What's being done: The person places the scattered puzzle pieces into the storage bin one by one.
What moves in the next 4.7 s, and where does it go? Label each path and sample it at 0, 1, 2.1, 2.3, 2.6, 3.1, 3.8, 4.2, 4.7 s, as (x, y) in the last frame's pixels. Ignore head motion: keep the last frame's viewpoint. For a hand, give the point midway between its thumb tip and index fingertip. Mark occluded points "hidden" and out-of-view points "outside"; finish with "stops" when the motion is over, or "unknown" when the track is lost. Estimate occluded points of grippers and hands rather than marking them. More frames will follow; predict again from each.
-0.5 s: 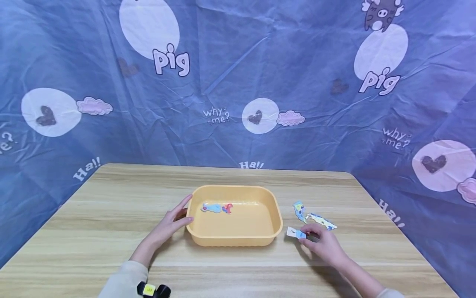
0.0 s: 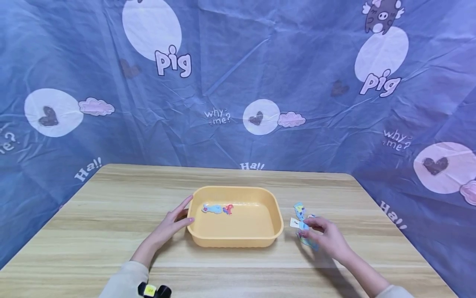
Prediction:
white and light blue puzzle piece: (299, 224) (284, 196) (252, 187) (248, 189) (245, 190) (242, 194) (243, 198) (242, 202) (242, 204)
right hand: (309, 230) (294, 200) (261, 191) (257, 192) (254, 194) (250, 198) (250, 201) (252, 206) (251, 208)

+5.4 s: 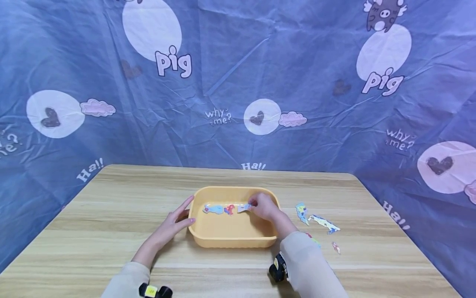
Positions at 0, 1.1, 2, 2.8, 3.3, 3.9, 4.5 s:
right hand: (253, 210) (253, 209) (257, 189) (283, 188) (303, 201) (314, 213) (321, 230)

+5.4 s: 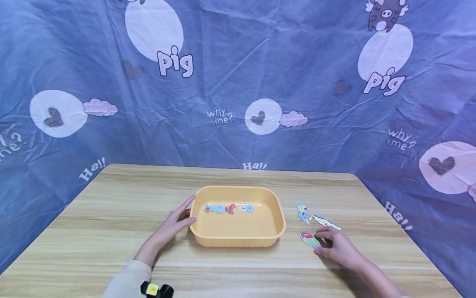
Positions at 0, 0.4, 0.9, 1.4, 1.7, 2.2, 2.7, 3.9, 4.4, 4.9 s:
red, green and blue puzzle piece: (310, 240) (309, 239) (308, 238) (308, 238) (308, 238) (307, 236) (308, 225) (290, 195) (271, 190) (254, 189)
right hand: (320, 246) (320, 246) (321, 245) (321, 244) (321, 243) (320, 241) (322, 231) (302, 201) (283, 195) (265, 193)

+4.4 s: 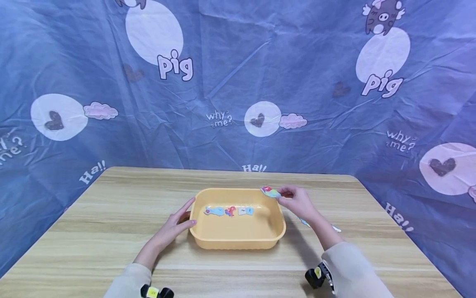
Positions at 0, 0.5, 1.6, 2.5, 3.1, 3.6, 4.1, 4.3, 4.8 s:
red, green and blue puzzle piece: (271, 192) (254, 191) (230, 191) (220, 198) (217, 206) (213, 211) (211, 216) (211, 218) (210, 221)
right hand: (283, 197) (265, 195) (239, 195) (229, 204) (226, 211) (223, 216) (221, 219) stops

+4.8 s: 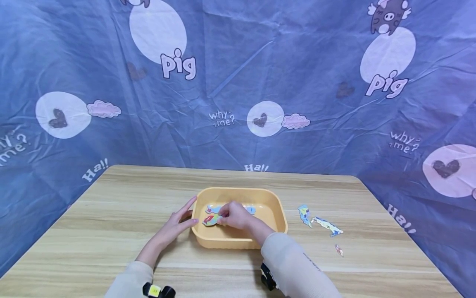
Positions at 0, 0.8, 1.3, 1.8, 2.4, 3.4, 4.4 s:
right hand: (221, 222) (221, 222) (225, 214) (230, 205) (252, 192) (302, 195) (314, 213)

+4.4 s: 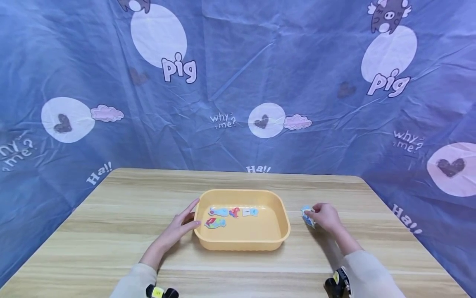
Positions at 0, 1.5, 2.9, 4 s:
curved blue and yellow puzzle piece: (307, 215) (303, 210) (294, 204) (277, 191)
right hand: (317, 214) (312, 220) (304, 210) (285, 194)

